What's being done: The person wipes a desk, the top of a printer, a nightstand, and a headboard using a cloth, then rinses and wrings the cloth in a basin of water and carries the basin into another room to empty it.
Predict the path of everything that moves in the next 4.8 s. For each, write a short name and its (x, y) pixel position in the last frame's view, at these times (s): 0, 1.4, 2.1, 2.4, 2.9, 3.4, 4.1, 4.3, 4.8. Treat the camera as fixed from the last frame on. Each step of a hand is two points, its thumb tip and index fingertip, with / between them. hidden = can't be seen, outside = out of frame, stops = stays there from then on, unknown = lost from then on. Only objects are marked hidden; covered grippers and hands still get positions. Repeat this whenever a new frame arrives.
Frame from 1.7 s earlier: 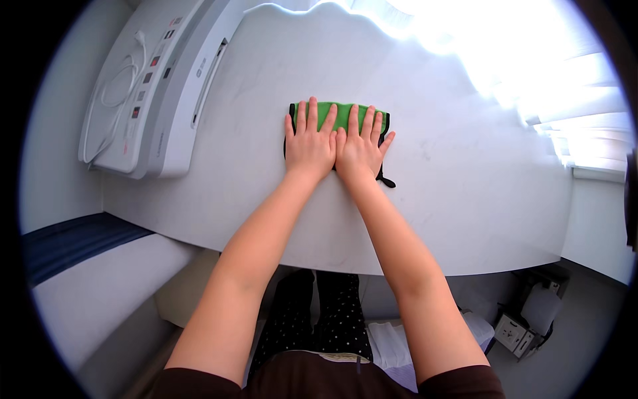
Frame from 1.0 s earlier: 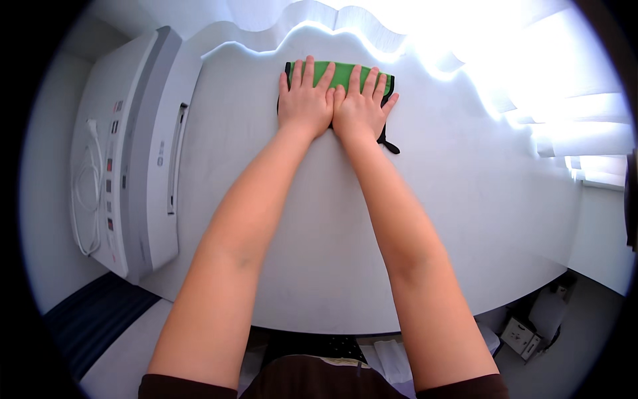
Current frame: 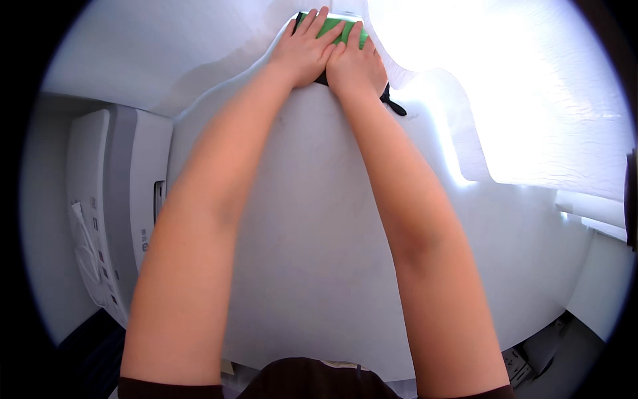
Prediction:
green cloth with black trim: (336, 42) (354, 106) (365, 211) (357, 201) (315, 127) (290, 98) (355, 204) (376, 225) (344, 158)
left hand: (334, 41)/(339, 18) (351, 105)/(348, 81) (358, 219)/(365, 191) (348, 207)/(357, 178) (304, 129)/(319, 104) (285, 98)/(282, 75) (349, 222)/(353, 188) (342, 235)/(369, 198) (326, 219)/(316, 192)
right hand: (341, 40)/(362, 20) (360, 105)/(374, 87) (365, 217)/(381, 193) (353, 211)/(374, 188) (294, 156)/(316, 126) (287, 120)/(299, 88) (340, 249)/(363, 206) (354, 257)/(392, 216) (317, 184)/(325, 152)

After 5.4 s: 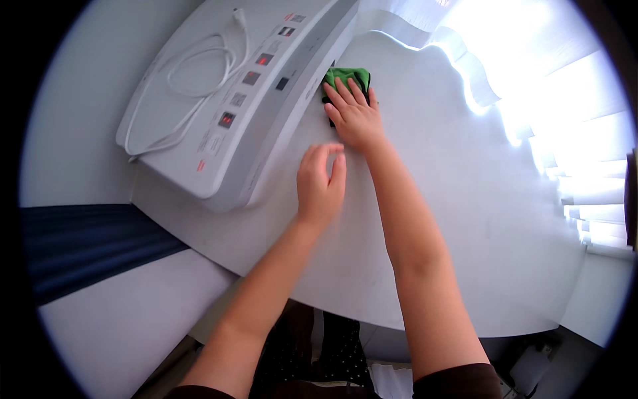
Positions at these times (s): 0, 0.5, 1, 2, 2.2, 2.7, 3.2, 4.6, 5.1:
green cloth with black trim: (347, 88) (358, 107) (339, 142) (343, 99) (332, 93) (340, 97) (334, 88) (333, 102) (334, 91)
left hand: (340, 152)/(339, 145) (339, 176)/(332, 147) (327, 234)/(321, 208) (278, 232)/(267, 205) (269, 231)/(256, 205) (283, 230)/(270, 204) (273, 227)/(258, 199) (333, 223)/(311, 182) (223, 205)/(216, 166)
right hand: (330, 105)/(331, 83) (345, 122)/(343, 102) (334, 157)/(326, 136) (318, 106)/(334, 80) (315, 99)/(325, 77) (323, 97)/(338, 80) (316, 85)/(328, 76) (327, 90)/(324, 90) (335, 75)/(343, 71)

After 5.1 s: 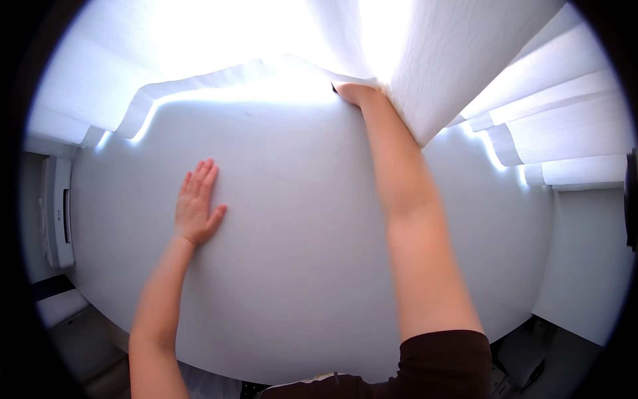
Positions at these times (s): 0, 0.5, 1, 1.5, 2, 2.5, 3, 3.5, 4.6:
green cloth with black trim: (334, 89) (366, 73) (413, 77) (349, 100) (329, 110) (379, 104) (426, 172) (462, 258) (443, 296)
left hand: (222, 204)/(214, 165) (171, 182)/(164, 147) (142, 208)/(136, 182) (339, 214)/(325, 176) (265, 242)/(245, 212) (248, 243)/(229, 214) (247, 251)/(230, 228) (310, 285)/(298, 266) (370, 367)/(367, 360)
right hand: (335, 73)/(343, 69) (359, 55)/(366, 56) (411, 72)/(415, 73) (358, 77)/(363, 70) (323, 109)/(328, 111) (363, 102)/(377, 91) (403, 175)/(425, 161) (443, 256)/(463, 249) (462, 289)/(448, 283)

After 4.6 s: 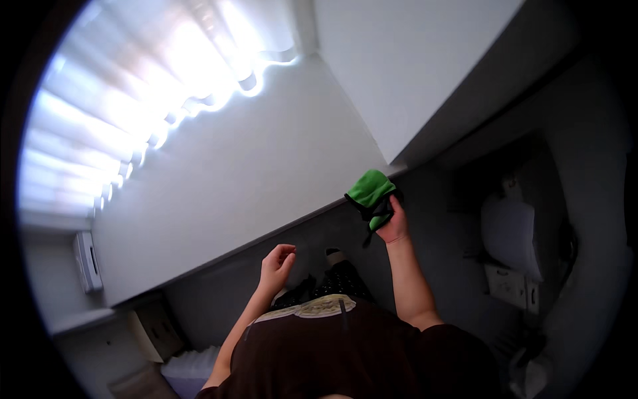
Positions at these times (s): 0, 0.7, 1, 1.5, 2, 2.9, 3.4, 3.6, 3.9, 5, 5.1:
green cloth with black trim: (373, 197) (185, 346) (154, 363) (123, 342) (106, 316) (89, 267) (97, 202) (101, 184) (107, 164) (98, 172) (97, 172)
white power cord: hidden (96, 203) (96, 203) (96, 203) (96, 203) (96, 203) (96, 203) (96, 203) (96, 203) (87, 209) (82, 211)
left hand: (293, 252)/(293, 247) (177, 366)/(182, 356) (155, 374)/(154, 366) (125, 351)/(124, 346) (105, 323)/(106, 320) (78, 276)/(80, 273) (82, 253)/(84, 251) (82, 246)/(84, 244) (83, 227)/(85, 226) (83, 203)/(81, 199) (77, 207)/(74, 204)
right hand: (392, 190)/(377, 184) (182, 337)/(176, 335) (150, 357)/(150, 354) (119, 337)/(117, 335) (102, 309)/(101, 307) (87, 264)/(87, 262) (95, 199)/(96, 196) (100, 181)/(100, 178) (106, 161)/(106, 158) (98, 170)/(97, 169) (97, 170)/(96, 168)

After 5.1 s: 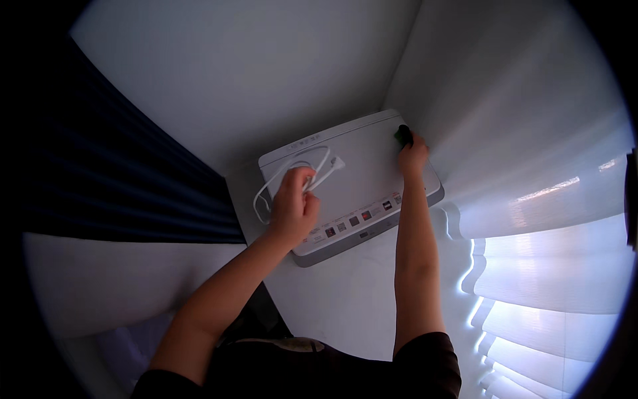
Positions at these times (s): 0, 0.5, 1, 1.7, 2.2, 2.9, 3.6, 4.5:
green cloth with black trim: (404, 137) (281, 156) (366, 157) (296, 248) (443, 185) (281, 280) (230, 318) (247, 277)
white power cord: (297, 178) (215, 187) (226, 194) (298, 116) (326, 152) (326, 175) (326, 175) hidden
left hand: (310, 189)/(311, 171) (206, 191)/(202, 177) (217, 196)/(211, 182) (299, 139)/(308, 127) (358, 165)/(373, 153) (300, 245)/(307, 230) (167, 328)/(170, 322) (196, 316)/(196, 310)
right hand: (410, 140)/(409, 128) (290, 160)/(280, 149) (379, 164)/(369, 149) (305, 247)/(294, 240) (447, 195)/(447, 181) (288, 284)/(283, 271) (232, 315)/(225, 310) (246, 269)/(249, 262)

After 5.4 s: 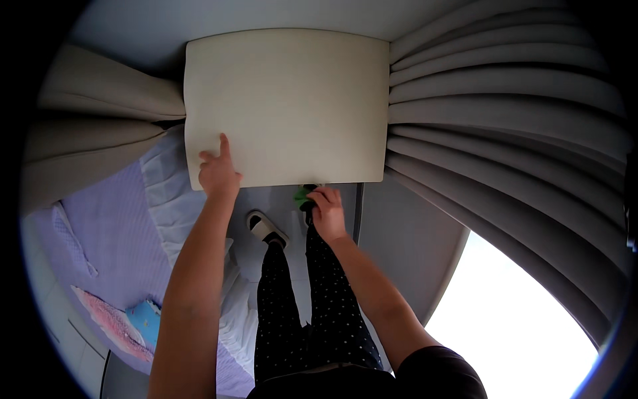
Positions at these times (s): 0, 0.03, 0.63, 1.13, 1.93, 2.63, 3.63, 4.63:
green cloth with black trim: (306, 198) (305, 197) (279, 165) (344, 88) (327, 49) (180, 83) (191, 121) (192, 195)
left hand: (236, 174)/(223, 131) (235, 174)/(222, 132) (235, 177)/(224, 133) (232, 180)/(220, 137) (228, 186)/(215, 144) (222, 187)/(212, 151) (226, 185)/(213, 154) (246, 267)/(238, 256)
right hand: (319, 204)/(311, 193) (318, 203)/(309, 192) (291, 172)/(277, 159) (343, 107)/(344, 86) (326, 60)/(333, 42) (192, 82)/(177, 77) (198, 126)/(186, 120) (203, 195)/(191, 192)

